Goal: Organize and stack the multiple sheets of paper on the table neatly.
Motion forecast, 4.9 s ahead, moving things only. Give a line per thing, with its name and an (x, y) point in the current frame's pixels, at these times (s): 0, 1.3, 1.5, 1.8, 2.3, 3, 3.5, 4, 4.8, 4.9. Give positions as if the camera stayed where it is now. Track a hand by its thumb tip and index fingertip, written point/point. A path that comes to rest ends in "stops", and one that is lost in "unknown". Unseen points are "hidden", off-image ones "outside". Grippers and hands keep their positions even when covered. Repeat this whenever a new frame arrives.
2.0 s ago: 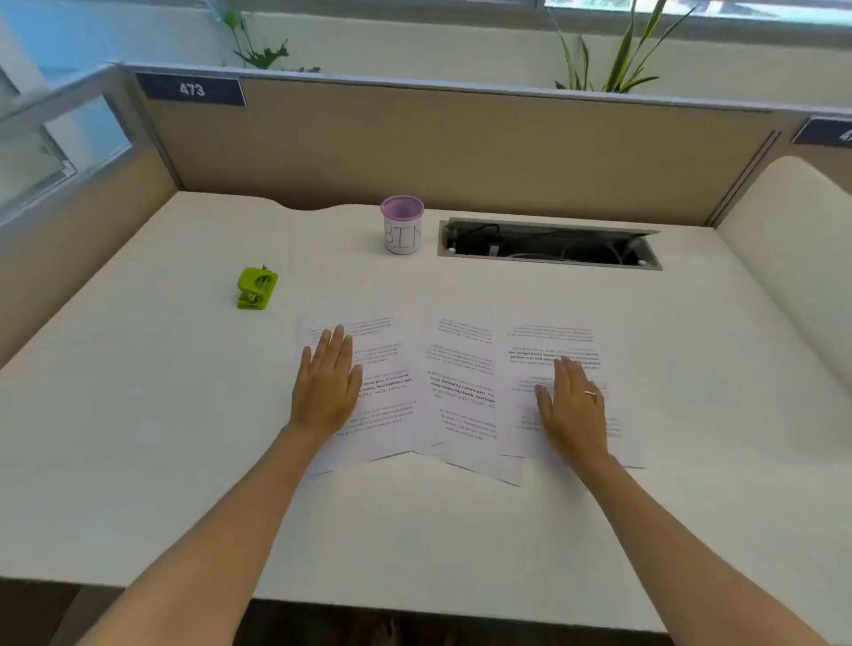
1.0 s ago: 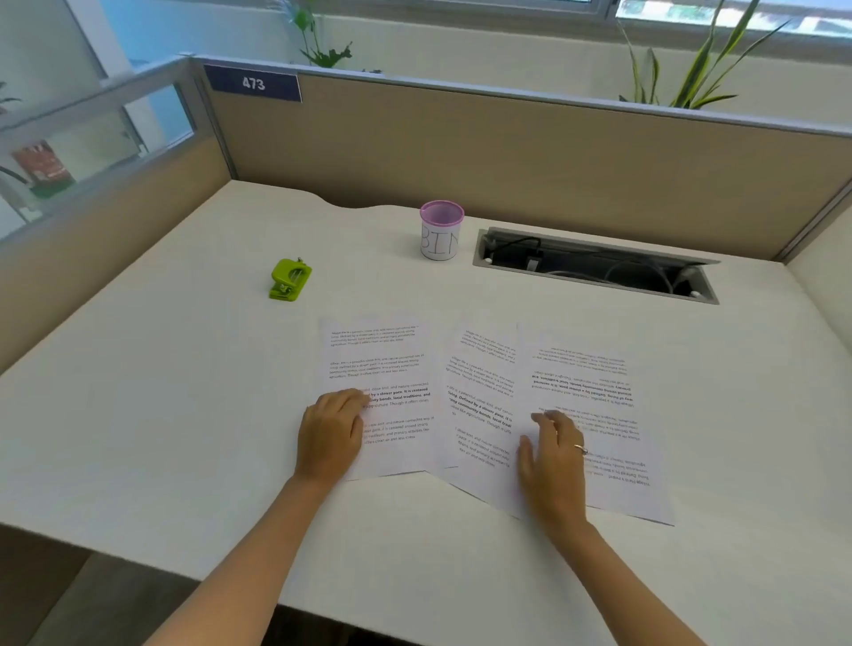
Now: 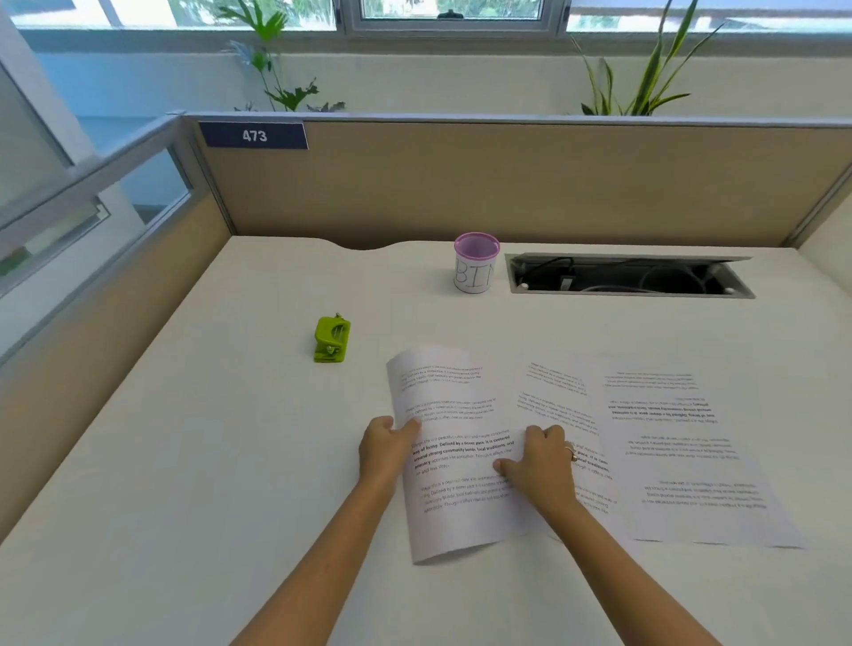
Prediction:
printed paper sheet: (457, 450) (458, 439) (459, 438) (462, 435) (460, 435) (456, 434) (463, 460) (467, 462) (441, 440) (423, 442)
printed paper sheet: (570, 433) (586, 419) (581, 412) (594, 435) stops
printed paper sheet: (683, 446) (669, 432) (628, 425) (607, 422) (595, 422) (583, 342) (507, 378) (489, 378) (523, 372) (509, 386)
left hand: (415, 419)/(390, 417) (425, 417)/(422, 406) (425, 418)/(422, 406) (425, 417)/(422, 406) (424, 416)/(421, 408) (422, 414)/(420, 406) (423, 403)/(423, 407) (425, 418)/(426, 412) (415, 405)/(422, 412) (412, 403)/(421, 411)
right hand: (495, 459)/(528, 440) (582, 415)/(606, 394) (553, 412)/(564, 389) (604, 405)/(603, 381) (609, 407)/(656, 407) (627, 348)/(632, 348) (508, 416)/(509, 421) (504, 386)/(503, 390) (562, 323)/(566, 328) (555, 350)/(564, 353)

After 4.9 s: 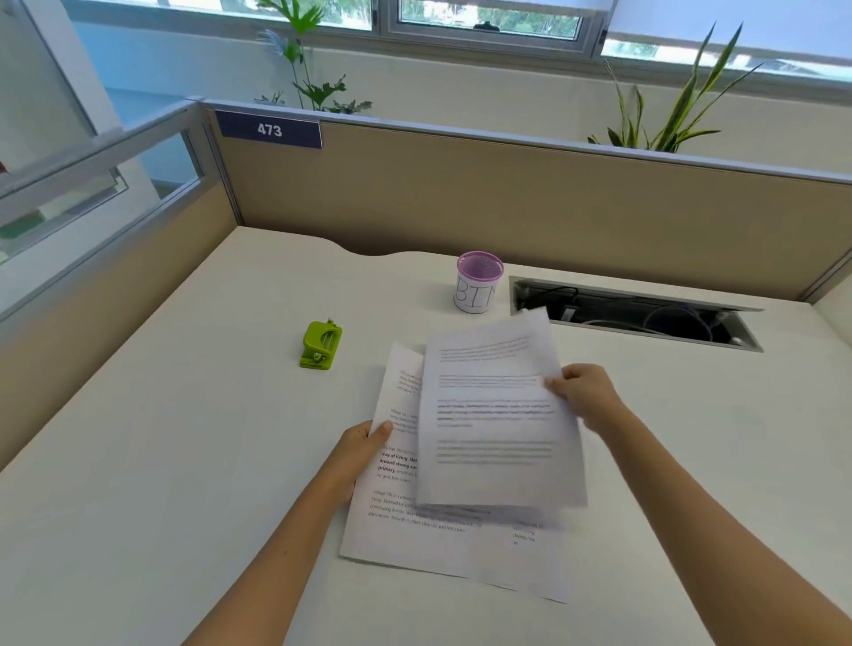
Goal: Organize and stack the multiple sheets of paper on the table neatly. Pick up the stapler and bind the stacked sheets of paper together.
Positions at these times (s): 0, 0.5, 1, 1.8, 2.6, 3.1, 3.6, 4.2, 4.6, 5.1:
printed paper sheet: (397, 466) (386, 558) (396, 558) (390, 558) hidden hidden hidden hidden hidden hidden
printed paper sheet: (535, 549) (535, 549) (556, 497) (575, 474) (461, 457) (504, 447) hidden hidden hidden (607, 403)
printed paper sheet: (495, 416) (438, 454) (435, 451) (433, 452) hidden hidden hidden hidden hidden hidden
left hand: (391, 423)/(400, 432) (392, 437)/(397, 432) (386, 434)/(390, 428) (388, 438)/(393, 432) (385, 418)/(393, 433) (406, 418)/(409, 410) (449, 356)/(456, 343) (443, 373)/(449, 360) (457, 325)/(447, 237) (421, 327)/(429, 309)
right hand: (546, 385)/(554, 391) (508, 423)/(508, 416) (547, 446)/(544, 424) (594, 427)/(598, 426) (493, 422)/(507, 426) (509, 416)/(503, 414) (544, 375)/(543, 372) (535, 402)/(536, 397) (561, 372)/(563, 377) (625, 323)/(622, 292)

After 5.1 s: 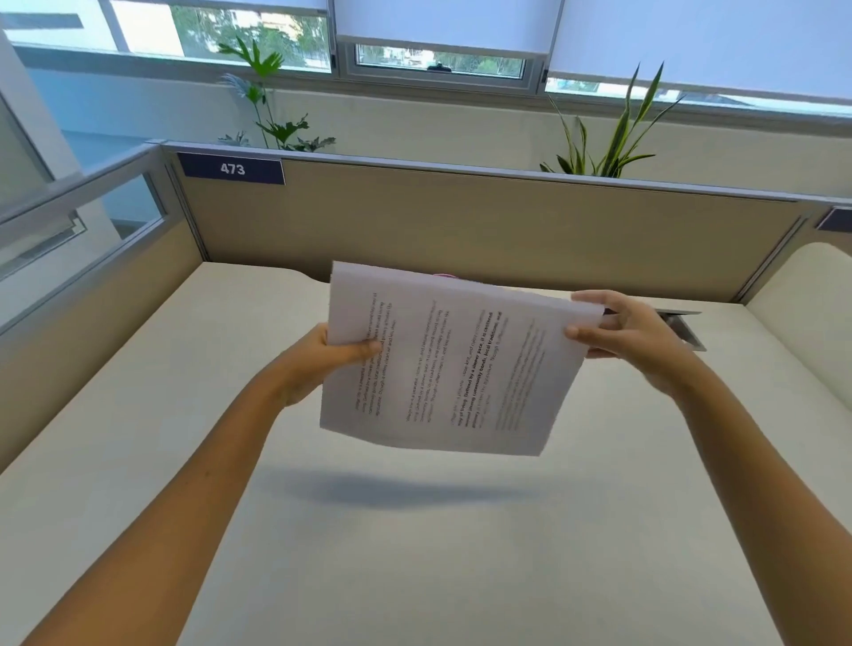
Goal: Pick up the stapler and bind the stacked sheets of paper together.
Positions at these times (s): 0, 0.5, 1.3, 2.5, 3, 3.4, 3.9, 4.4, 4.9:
printed paper sheet: (450, 364) (460, 364) (460, 391) (483, 323) (464, 365) (481, 372) (464, 367) (475, 365) (472, 383)
left hand: (383, 346)/(390, 329) (389, 355)/(390, 350) (383, 384)/(368, 360) (431, 319)/(443, 315) (430, 378)/(421, 354) (428, 321)/(376, 231) (396, 337)/(403, 330) (407, 360)/(408, 351) (414, 400)/(407, 384)
right hand: (567, 330)/(564, 302) (536, 371)/(530, 361) (527, 398)/(525, 393) (518, 338)/(516, 321) (497, 381)/(496, 369) (519, 358)/(516, 360) (561, 322)/(564, 309) (527, 375)/(530, 361) (511, 410)/(521, 385)

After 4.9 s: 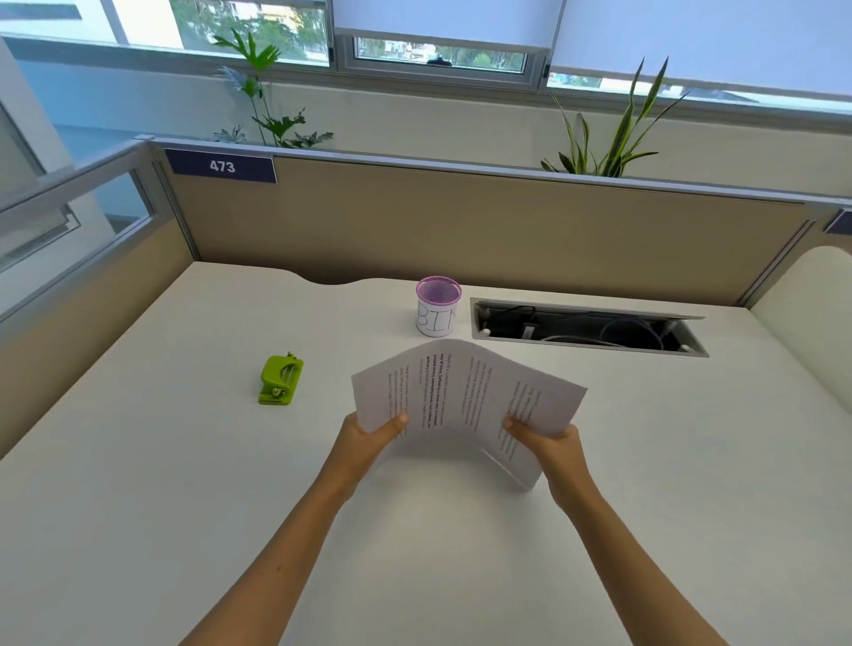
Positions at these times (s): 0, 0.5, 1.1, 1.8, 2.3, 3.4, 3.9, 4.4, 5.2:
printed paper sheet: (466, 394) (460, 382) (483, 391) (432, 438) (418, 442) (382, 467) (378, 466) (378, 464) (382, 470)
green hole punch (stapler): (280, 380) (280, 380) (280, 380) (275, 376) (279, 386) (294, 454) stops
left hand: (405, 412)/(398, 395) (395, 406)/(389, 394) (466, 435)/(459, 423) (276, 385)/(263, 370) (276, 371)/(272, 383) (295, 440)/(285, 460) (301, 439)/(282, 459) (302, 438)/(286, 457) (307, 449)/(305, 429)
right hand: (506, 424)/(517, 396) (562, 396)/(557, 391) (518, 407)/(530, 389) (469, 446)/(471, 435) (452, 453)/(454, 446) (423, 455)/(424, 458) (419, 453)/(419, 460) (419, 454)/(423, 464) (421, 453)/(428, 468)

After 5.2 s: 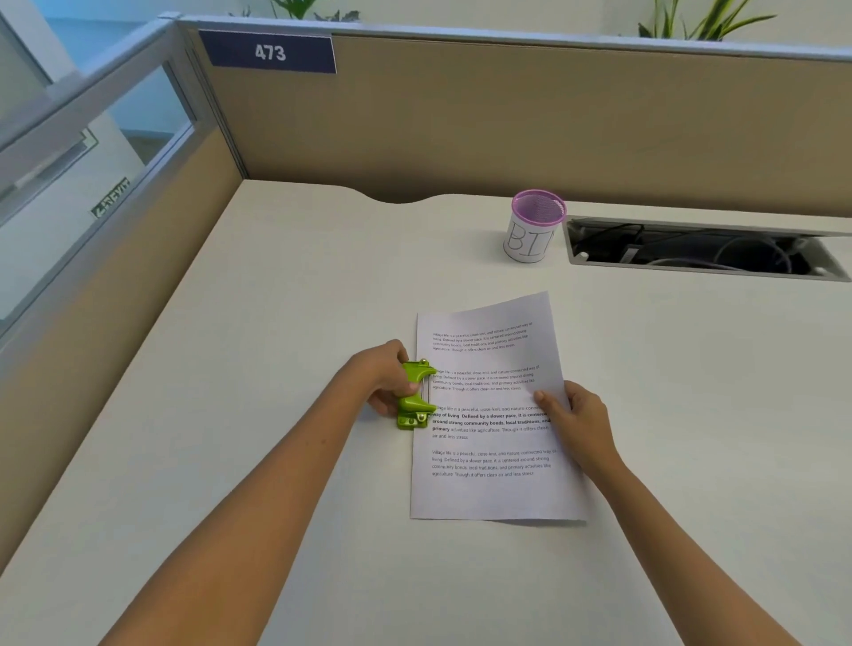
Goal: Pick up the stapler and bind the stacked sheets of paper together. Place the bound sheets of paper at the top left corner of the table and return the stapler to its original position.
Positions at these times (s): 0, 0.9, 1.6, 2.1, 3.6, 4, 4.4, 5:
printed paper sheet: (494, 410) (491, 409) (491, 408) (491, 408) (546, 353) (563, 350) (542, 329) (348, 322)
green hole punch (stapler): (414, 394) (413, 394) (413, 394) (414, 394) (392, 388) stops
left hand: (417, 390)/(408, 368) (409, 390)/(395, 390) (410, 391)/(396, 389) (417, 386)/(401, 386) (501, 355)/(509, 345) (511, 372)/(516, 360) (483, 375)/(482, 363) (295, 369)/(300, 352)
right hand: (539, 393)/(545, 408) (538, 393)/(542, 406) (537, 394)/(539, 403) (537, 394)/(542, 408) (584, 387)/(591, 369) (589, 389)/(592, 373) (587, 375)/(585, 358) (392, 372)/(391, 366)

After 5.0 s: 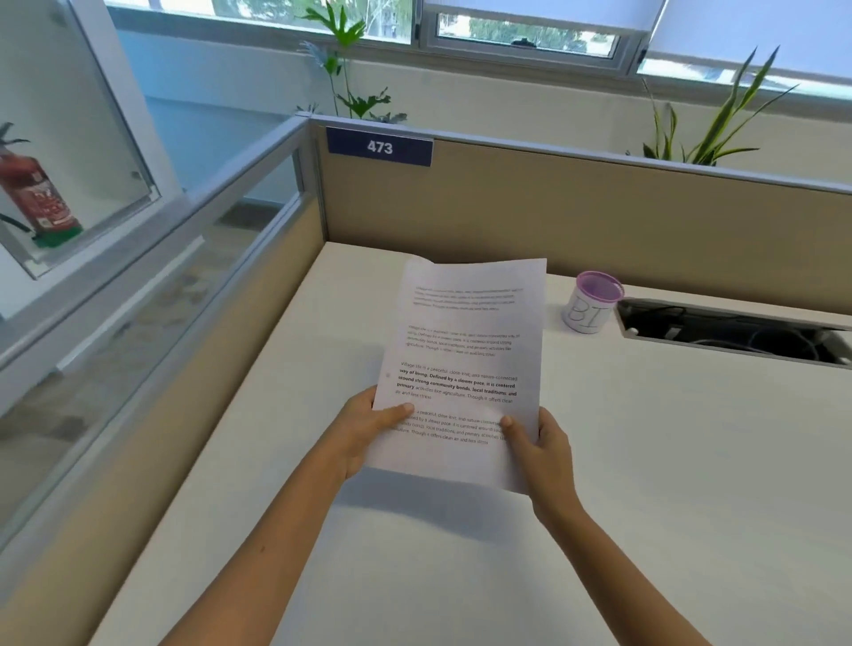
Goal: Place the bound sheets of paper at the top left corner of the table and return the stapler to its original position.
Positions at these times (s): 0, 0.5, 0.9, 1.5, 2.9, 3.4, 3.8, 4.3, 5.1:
printed paper sheet: (462, 372) (369, 323) (360, 309) stops
green hole punch (stapler): (481, 438) (481, 438) (481, 438) (481, 438) (481, 438) (486, 441) (460, 435) (444, 421) (470, 368)
left hand: (414, 410)/(413, 396) (326, 346)/(315, 331) (320, 325)/(312, 315) (323, 326)/(302, 322) (467, 401)/(453, 396) (488, 428)/(468, 421) (463, 427)/(461, 422) (438, 415)/(462, 413) (465, 356)/(457, 356)
right hand: (505, 419)/(506, 414) (400, 350)/(414, 346) (387, 328)/(404, 324) (383, 330)/(410, 333) (625, 438)/(623, 425) (637, 489)/(630, 479) (640, 493)/(631, 485) (639, 499)/(631, 490) (601, 476)/(592, 466)

